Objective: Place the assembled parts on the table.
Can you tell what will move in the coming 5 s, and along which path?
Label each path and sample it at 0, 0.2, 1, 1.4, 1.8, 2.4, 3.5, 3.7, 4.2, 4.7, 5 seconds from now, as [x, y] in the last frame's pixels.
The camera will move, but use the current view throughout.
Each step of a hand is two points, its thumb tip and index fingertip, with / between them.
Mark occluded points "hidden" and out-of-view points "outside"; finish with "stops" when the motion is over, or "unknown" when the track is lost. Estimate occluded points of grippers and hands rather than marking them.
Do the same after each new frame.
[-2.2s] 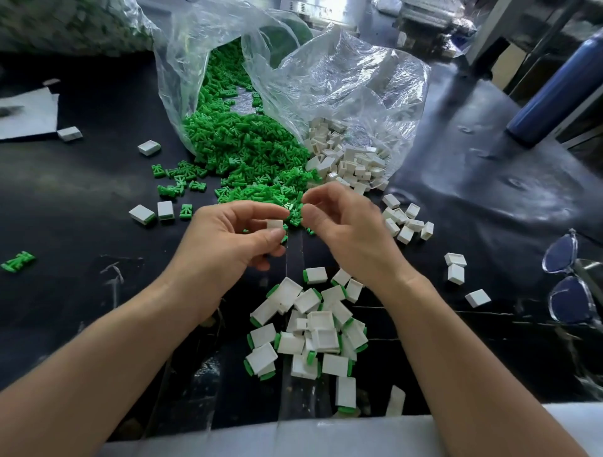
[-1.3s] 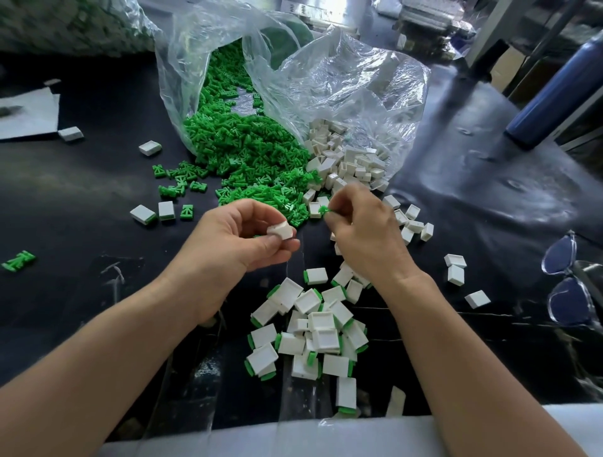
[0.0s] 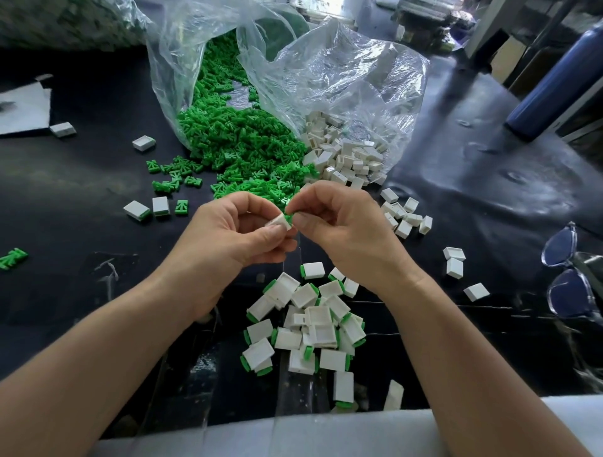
white plastic housing: [279, 223] [279, 230] [278, 231] [276, 248] [276, 216] [282, 214] [286, 220] [286, 221] [283, 227] hidden hidden
left hand: [291, 231]/[284, 218] [292, 237]/[286, 231] [290, 239]/[292, 240] [286, 255]/[289, 265] [287, 227]/[288, 216] [290, 229]/[295, 215] [292, 228]/[303, 210] [298, 229]/[304, 205] [279, 221]/[297, 210] [280, 228]/[299, 215] [280, 229]/[300, 225]
right hand: [286, 218]/[282, 213] [287, 226]/[282, 224] [287, 221]/[295, 239] [280, 235]/[292, 247] [291, 191]/[292, 230] [289, 186]/[254, 243] [280, 191]/[236, 221] [281, 194]/[273, 229] [279, 199]/[283, 238] [272, 207]/[268, 240] [269, 209]/[264, 240]

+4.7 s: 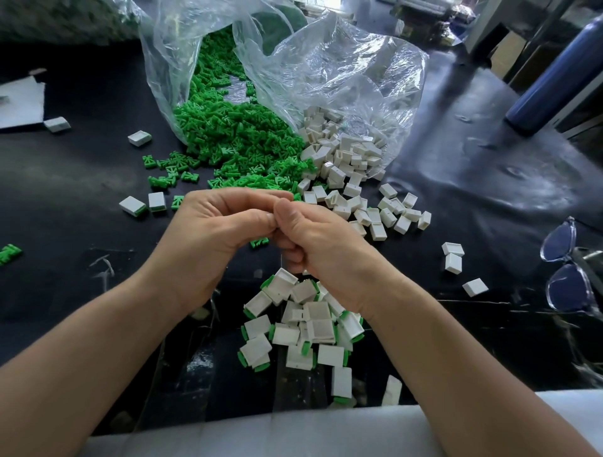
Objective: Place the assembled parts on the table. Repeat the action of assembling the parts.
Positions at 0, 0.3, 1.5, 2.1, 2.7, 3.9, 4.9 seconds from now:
white plastic housing: hidden hidden hidden [303, 186] [274, 205] [274, 212] [272, 215]
left hand: [277, 223]/[297, 209] [277, 224]/[297, 220] [294, 212]/[304, 224] [277, 206]/[279, 180] [281, 206]/[285, 199] [287, 220]/[286, 208] [285, 221]/[286, 215]
right hand: [269, 201]/[266, 236] [266, 204]/[261, 235] [314, 197]/[309, 173] [303, 185]/[303, 181] [307, 193]/[299, 184] [311, 202]/[302, 193] [281, 209]/[282, 212]

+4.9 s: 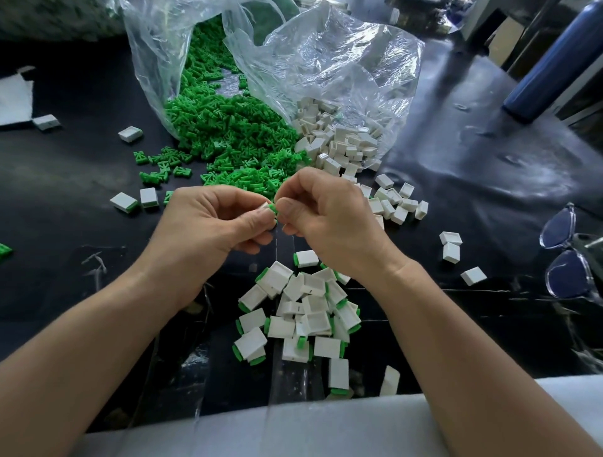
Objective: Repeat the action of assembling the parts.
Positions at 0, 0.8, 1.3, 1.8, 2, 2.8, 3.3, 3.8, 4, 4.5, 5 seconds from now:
white plastic housing: [265, 207] [270, 232] [271, 197] hidden hidden hidden hidden hidden hidden [268, 204] [301, 296]
green plastic clip: [272, 207] [275, 199] [278, 193] [275, 195] [274, 196] hidden hidden hidden hidden [269, 196] [303, 311]
left hand: [278, 212]/[279, 206] [285, 239]/[288, 233] [277, 208]/[294, 194] [283, 210]/[296, 187] [287, 210]/[297, 197] [275, 216]/[294, 198] [272, 215]/[289, 199] [271, 216]/[293, 208] [269, 216]/[292, 210] [264, 205]/[285, 196] [309, 235]/[314, 232]
right hand: [274, 200]/[275, 203] [275, 224]/[292, 238] [278, 165]/[244, 223] [263, 178]/[245, 219] [268, 176]/[238, 219] [260, 193]/[262, 235] [259, 201]/[266, 227] [256, 198]/[261, 225] [256, 197]/[246, 226] [302, 152]/[283, 200] [316, 188]/[315, 190]

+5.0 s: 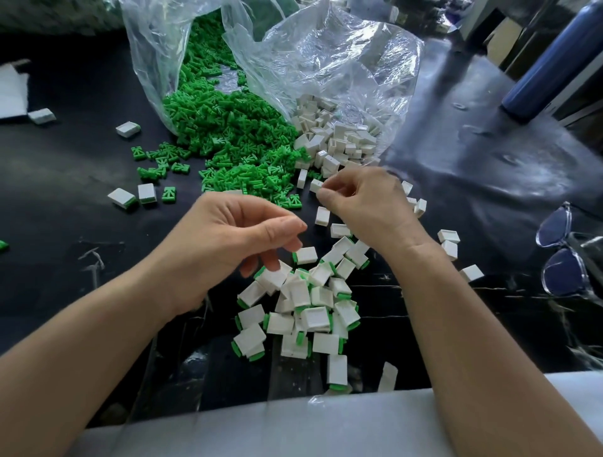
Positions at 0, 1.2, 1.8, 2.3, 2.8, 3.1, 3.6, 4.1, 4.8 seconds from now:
white plastic housing: hidden [273, 202] [274, 205] [269, 203] [271, 205] [271, 208] [271, 218] [276, 198] hidden
green plastic clip: hidden hidden [300, 207] [285, 192] [278, 202] [278, 206] [281, 200] [283, 192] hidden
left hand: [309, 231]/[314, 229] [284, 210]/[283, 202] [281, 211]/[284, 202] [279, 207]/[280, 205] [280, 210]/[282, 206] [279, 209]/[281, 208] [285, 227]/[287, 224] [279, 204]/[288, 196] [281, 213]/[298, 202]
right hand: [315, 186]/[314, 187] [298, 190]/[297, 196] [293, 204]/[293, 194] [288, 189]/[282, 188] [277, 200]/[270, 200] [278, 203]/[289, 225] [275, 214]/[291, 228] [294, 157]/[282, 215] [264, 177]/[245, 236]

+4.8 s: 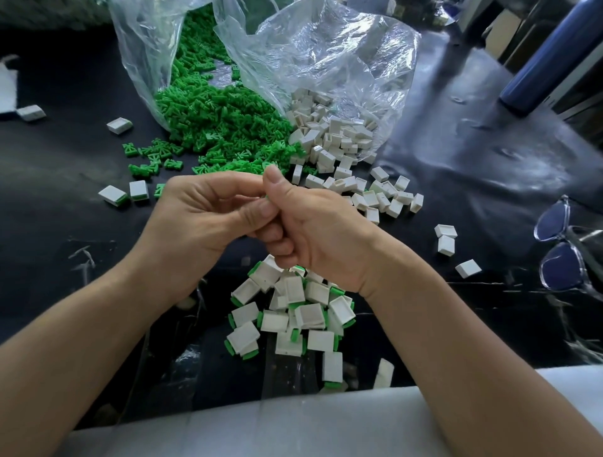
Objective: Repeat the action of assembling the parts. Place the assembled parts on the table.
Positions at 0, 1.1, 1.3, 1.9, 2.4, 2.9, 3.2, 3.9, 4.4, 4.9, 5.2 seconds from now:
white plastic housing: hidden [267, 205] [267, 208] hidden hidden hidden [260, 198] [311, 309] stops
green plastic clip: hidden [269, 191] [267, 194] hidden hidden hidden [262, 186] [327, 307] stops
white plastic housing: hidden hidden hidden hidden hidden hidden hidden [330, 184] [262, 192] [249, 191] [251, 193]
left hand: [273, 209]/[291, 198] [260, 196]/[288, 193] [276, 207]/[288, 199] [268, 210]/[287, 195] [262, 204]/[288, 198] [265, 210]/[288, 200] [250, 192]/[278, 189] [294, 216]/[298, 212] [270, 198]/[273, 176] [253, 194]/[258, 183] [257, 195]/[262, 185]
right hand: [256, 172]/[238, 233] [260, 169]/[244, 231] [258, 172]/[248, 233] [253, 182]/[237, 209] [252, 182]/[237, 204] [252, 182]/[252, 219] [274, 152]/[267, 219] [321, 183]/[314, 171] [262, 197]/[267, 183] [280, 202]/[273, 179] [280, 191]/[275, 188]

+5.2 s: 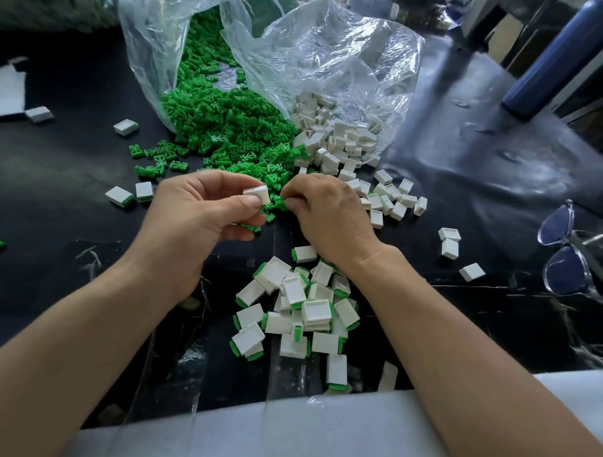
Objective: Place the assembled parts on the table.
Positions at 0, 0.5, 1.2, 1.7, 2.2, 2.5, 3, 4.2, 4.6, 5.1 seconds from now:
white plastic housing: [256, 195] [261, 198] [263, 199] [265, 215] [264, 226] [263, 194] hidden hidden [269, 207] [270, 214]
green plastic clip: hidden [276, 187] [272, 197] [273, 215] [274, 201] [274, 191] [277, 197] [274, 189] [269, 193] [267, 201]
left hand: [262, 197]/[267, 187] [265, 204]/[268, 191] [275, 205]/[273, 197] [279, 223]/[275, 219] [274, 233]/[275, 230] [276, 204]/[272, 191] [280, 214]/[289, 195] [281, 205]/[298, 189] [269, 199]/[294, 192] [267, 211]/[287, 201]
right hand: [285, 193]/[280, 190] [280, 182]/[272, 178] [272, 191]/[270, 201] [277, 207]/[279, 219] [275, 215]/[278, 226] [279, 169]/[283, 210] [270, 165]/[225, 214] [270, 165]/[254, 216] [262, 185]/[265, 220] [260, 183]/[241, 229]

